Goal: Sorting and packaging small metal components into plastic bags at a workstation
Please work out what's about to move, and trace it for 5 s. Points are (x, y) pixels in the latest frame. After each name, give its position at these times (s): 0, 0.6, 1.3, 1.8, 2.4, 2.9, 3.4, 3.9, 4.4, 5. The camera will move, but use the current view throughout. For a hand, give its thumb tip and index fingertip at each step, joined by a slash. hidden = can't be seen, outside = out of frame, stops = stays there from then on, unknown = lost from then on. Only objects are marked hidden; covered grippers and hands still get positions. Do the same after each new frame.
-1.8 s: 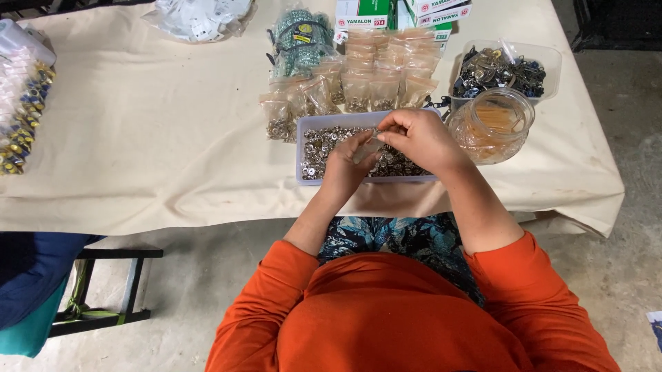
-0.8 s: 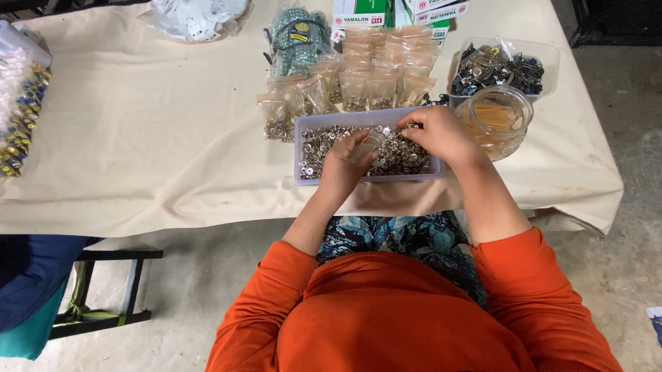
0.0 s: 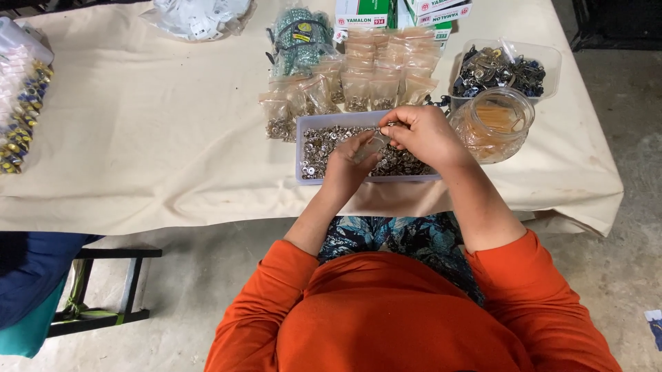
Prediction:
right hand: (389, 131)/(382, 126) (383, 134)/(378, 128) (386, 133)/(378, 125) (401, 160)/(402, 147) (403, 138)/(400, 134) (390, 135)/(386, 129) (385, 135)/(380, 131) (393, 133)/(389, 128) (397, 150)/(394, 148) (390, 134)/(386, 126)

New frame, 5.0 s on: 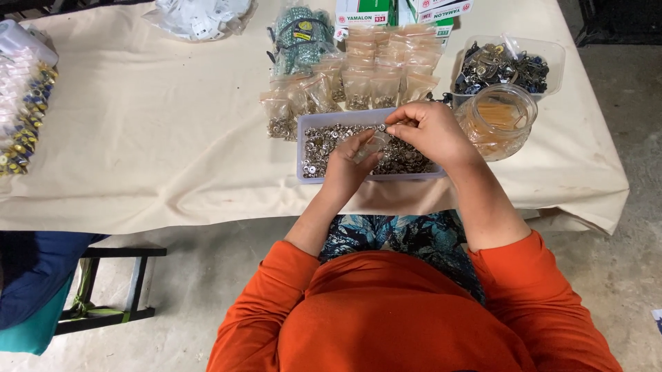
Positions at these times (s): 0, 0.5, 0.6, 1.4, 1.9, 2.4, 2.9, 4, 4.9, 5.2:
small clear zip bag: (369, 148) (368, 149) (369, 148) (378, 148) (380, 152) (260, 107) (280, 112) (286, 112) (284, 124) (284, 124)
left hand: (383, 155)/(374, 130) (383, 156)/(377, 129) (383, 155)/(376, 129) (392, 170)/(388, 139) (391, 167)/(392, 149) (270, 117)/(273, 113) (291, 132)/(290, 135) (291, 134)/(268, 111) (361, 139)/(401, 154) (376, 150)/(389, 149)
right hand: (391, 131)/(387, 123) (386, 135)/(378, 133) (386, 134)/(378, 131) (384, 136)/(379, 130) (391, 149)/(390, 149) (414, 167)/(407, 152) (417, 176)/(410, 163) (511, 108)/(505, 105) (392, 197)/(390, 187) (401, 200)/(397, 189)

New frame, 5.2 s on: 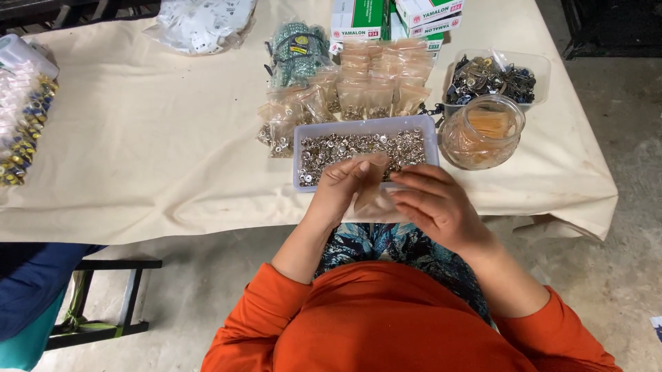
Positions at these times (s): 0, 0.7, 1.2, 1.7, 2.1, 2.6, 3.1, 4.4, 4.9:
small clear zip bag: (374, 189) (384, 205) (368, 238) (311, 182) (301, 170) (326, 158) (355, 157) (361, 153) (350, 149)
left hand: (370, 158)/(383, 157) (384, 198)/(399, 183) (384, 244)/(398, 223) (306, 181)/(320, 158) (293, 163)/(300, 142) (329, 153)/(329, 134) (365, 166)/(362, 141) (372, 163)/(365, 140) (361, 157)/(353, 135)
right hand: (395, 206)/(391, 195) (390, 210)/(379, 203) (391, 230)/(381, 237) (346, 166)/(339, 158) (319, 181)/(321, 177) (373, 155)/(371, 151) (385, 139)/(384, 139) (378, 133)/(373, 131) (384, 166)/(371, 145)

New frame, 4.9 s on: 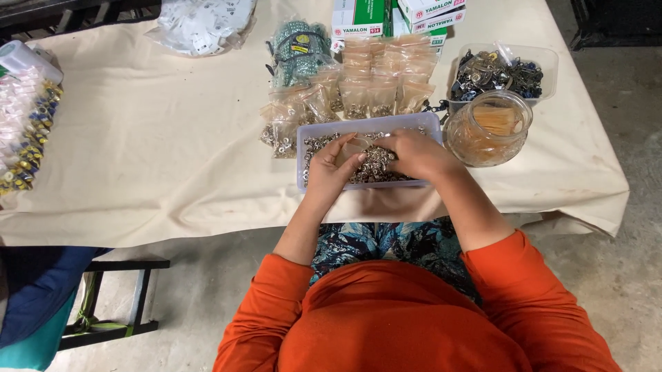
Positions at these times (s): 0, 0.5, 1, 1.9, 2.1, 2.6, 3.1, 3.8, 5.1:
left hand: (365, 157)/(356, 135) (366, 159)/(359, 138) (372, 160)/(366, 139) (376, 157)/(368, 137) (377, 158)/(370, 138) (379, 158)/(372, 137) (368, 155)/(360, 135) (372, 159)/(365, 138) (374, 158)/(368, 138)
right hand: (389, 166)/(375, 145) (395, 141)/(388, 134) (389, 131)/(384, 120) (384, 134)/(378, 126) (382, 141)/(372, 132) (374, 140)/(366, 139) (380, 174)/(371, 157) (392, 134)/(393, 124) (378, 130)/(368, 129)

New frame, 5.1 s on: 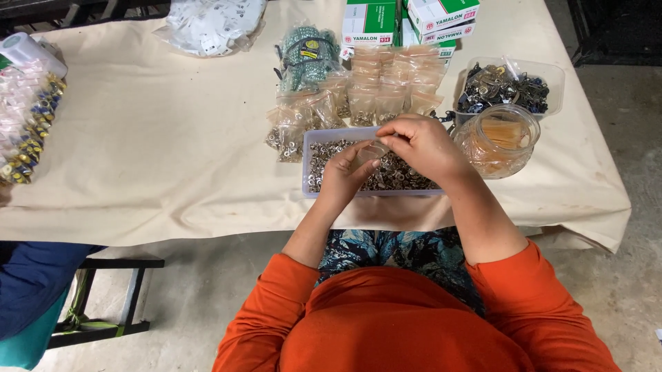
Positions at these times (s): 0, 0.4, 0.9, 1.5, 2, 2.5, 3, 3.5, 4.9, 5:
right hand: (388, 136)/(378, 136) (393, 173)/(386, 161) (401, 143)/(397, 136) (381, 141)/(377, 135) (380, 148)/(372, 144) (380, 184)/(378, 167) (391, 159)/(384, 152) (391, 149)/(383, 138) (389, 145)/(377, 146) (385, 149)/(375, 148)

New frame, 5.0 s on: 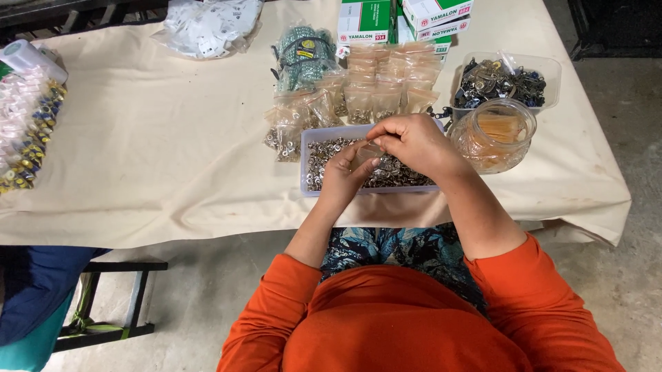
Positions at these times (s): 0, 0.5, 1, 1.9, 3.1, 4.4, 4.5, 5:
right hand: (381, 146)/(372, 146) (385, 149)/(376, 144) (388, 146)/(385, 141) (378, 144)/(364, 141) (397, 138)/(391, 131) (387, 137)/(382, 133) (389, 139)/(382, 139) (390, 154)/(384, 150)

